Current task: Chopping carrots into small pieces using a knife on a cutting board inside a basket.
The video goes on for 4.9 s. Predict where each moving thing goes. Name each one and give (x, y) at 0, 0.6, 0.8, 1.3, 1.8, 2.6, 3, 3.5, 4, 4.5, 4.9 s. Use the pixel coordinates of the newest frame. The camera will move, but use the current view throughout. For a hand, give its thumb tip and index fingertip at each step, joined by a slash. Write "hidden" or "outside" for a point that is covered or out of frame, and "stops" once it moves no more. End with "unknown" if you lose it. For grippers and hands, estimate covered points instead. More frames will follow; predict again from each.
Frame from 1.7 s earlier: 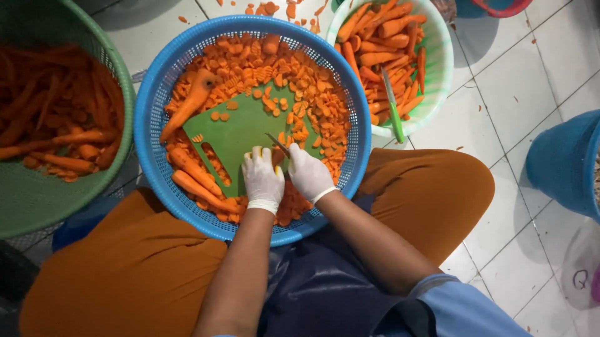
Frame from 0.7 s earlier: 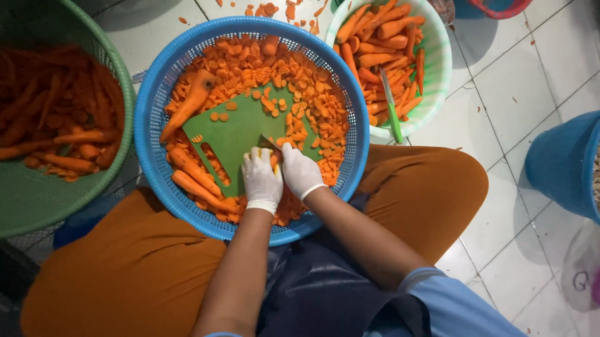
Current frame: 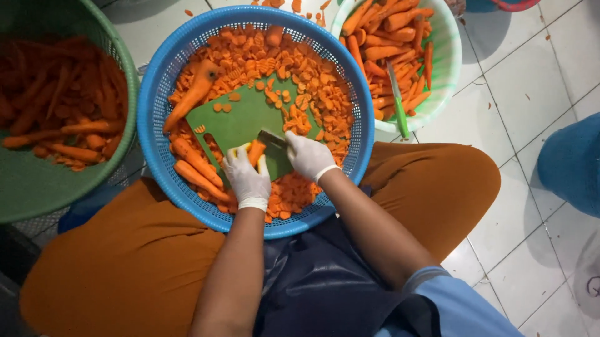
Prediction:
crinkle-cut knife: (273, 139) (272, 142) (272, 144) (272, 142) (266, 145) (269, 149) (276, 136) (271, 149) (271, 141) (283, 127) (270, 151)
carrot piece: (256, 153) (268, 153) (270, 154) (271, 154) (271, 158) stops
left hand: (267, 159)/(251, 148) (274, 165)/(262, 150) (275, 167)/(264, 150) (276, 164)/(265, 150) (276, 167)/(269, 152) (273, 171)/(261, 149) (279, 163)/(265, 152) (278, 163)/(265, 152) (277, 165)/(265, 153) (276, 162)/(265, 148) (274, 167)/(261, 153)
right hand: (290, 149)/(289, 144) (290, 156)/(288, 147) (290, 160)/(286, 149) (288, 156)/(287, 150) (283, 158)/(282, 151) (289, 163)/(285, 147) (288, 151)/(291, 145) (284, 160)/(283, 154) (284, 157)/(285, 152) (292, 148)/(294, 136) (288, 166)/(286, 153)

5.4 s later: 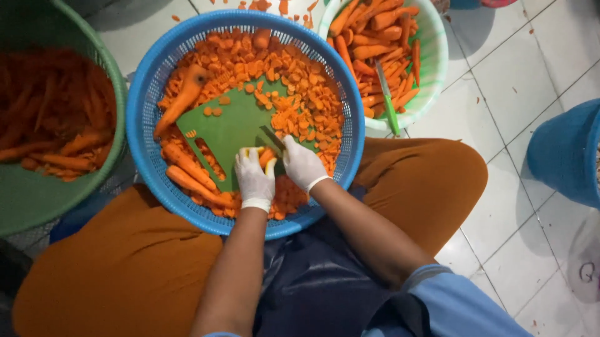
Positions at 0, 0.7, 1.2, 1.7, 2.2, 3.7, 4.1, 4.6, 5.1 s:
crinkle-cut knife: (273, 139) (270, 141) (269, 147) (272, 140) (265, 151) (265, 149) (262, 143) (263, 152) (270, 131)

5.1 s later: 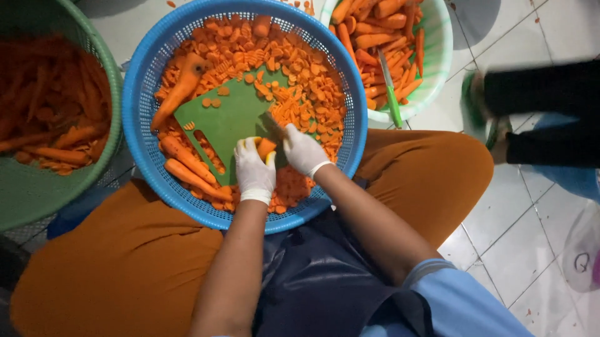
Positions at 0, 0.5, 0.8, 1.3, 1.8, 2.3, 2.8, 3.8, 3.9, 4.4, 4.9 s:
crinkle-cut knife: (274, 124) (312, 97) (278, 81) (287, 162) (260, 161) (289, 121) (307, 119) (274, 137) (274, 136) (264, 130) (258, 132)
carrot piece: (265, 149) (213, 119) (214, 112) (216, 113) (214, 114) (226, 116) (248, 117) (256, 141) stops
pile of carrot slices: (293, 108) (288, 112) (279, 116) (288, 181) (286, 195) stops
left hand: (276, 156)/(260, 141) (229, 112)/(214, 114) (226, 111)/(216, 108) (226, 110)/(217, 106) (221, 111)/(212, 107) (240, 115)/(227, 107) (261, 125)/(244, 107) (267, 144)/(252, 134) (262, 144)/(253, 135) (262, 139)/(253, 138) (261, 145)/(250, 129)
right hand: (286, 141)/(289, 136) (316, 116)/(319, 110) (296, 91)/(296, 90) (319, 157)/(299, 154) (283, 152)/(277, 153) (308, 124)/(304, 121) (318, 138)/(321, 129) (282, 153)/(282, 142) (284, 152)/(283, 146) (278, 144)/(279, 138) (278, 148)/(275, 141)

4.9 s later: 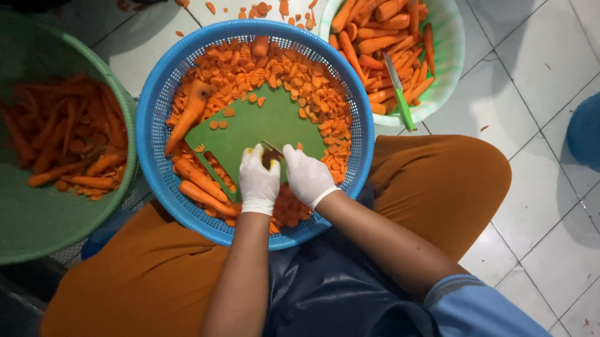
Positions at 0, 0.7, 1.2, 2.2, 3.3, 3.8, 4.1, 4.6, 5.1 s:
crinkle-cut knife: (272, 150) (272, 148) (288, 137) (277, 150) (274, 158) (272, 152) (297, 139) (289, 147) (290, 141)
left hand: (276, 161)/(264, 148) (277, 159)/(271, 158) (272, 157)/(267, 139) (274, 157)/(266, 154) (271, 158)/(265, 156) (265, 157)/(261, 149) (272, 156)/(263, 147) (268, 151)/(266, 144) (294, 160)/(286, 160)
right hand: (292, 163)/(289, 156) (291, 163)/(287, 152) (301, 152)/(302, 142) (292, 164)/(292, 154) (288, 167)/(285, 152) (291, 166)/(288, 157) (303, 156)/(304, 146) (303, 149)/(299, 155) (301, 149)/(292, 138)

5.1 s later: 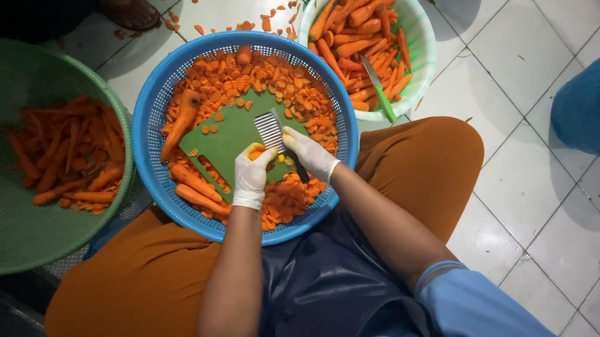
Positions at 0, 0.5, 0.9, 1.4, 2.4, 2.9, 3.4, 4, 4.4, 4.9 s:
crinkle-cut knife: (271, 131) (273, 125) (297, 126) (285, 136) (280, 149) (269, 149) (272, 143) (272, 149) (271, 147) (273, 144)
carrot piece: (257, 154) (252, 148) (253, 151) (271, 155) (273, 150) (272, 156) (274, 154) (270, 156) (271, 155) (274, 153)
left hand: (276, 148)/(270, 150) (269, 142)/(260, 144) (264, 156)/(249, 137) (279, 164)/(267, 151) (278, 160)/(267, 148) (278, 162)/(266, 149) (281, 161)/(271, 150) (278, 160)/(266, 149) (277, 161)/(268, 149) (281, 160)/(271, 150)
right hand: (282, 137)/(273, 128) (281, 135)/(277, 136) (305, 135)/(307, 131) (295, 147)/(297, 140) (296, 158)/(292, 147) (294, 158)/(289, 153) (291, 152)/(286, 146) (294, 161)/(289, 153) (294, 157)/(287, 149) (292, 152)/(288, 142)

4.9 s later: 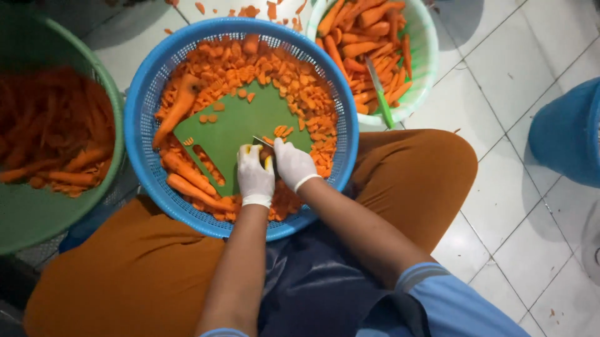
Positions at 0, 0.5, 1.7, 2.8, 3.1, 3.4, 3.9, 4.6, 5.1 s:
crinkle-cut knife: (263, 143) (284, 134) (276, 130) (274, 140) (266, 155) (264, 149) (261, 144) (266, 147) (259, 146)
right hand: (283, 153)/(279, 143) (294, 149)/(296, 140) (286, 143)/(287, 137) (287, 153)/(287, 145) (286, 165)/(280, 151) (284, 161)/(278, 148) (278, 156)/(276, 150) (283, 157)/(281, 152) (282, 159)/(275, 150)

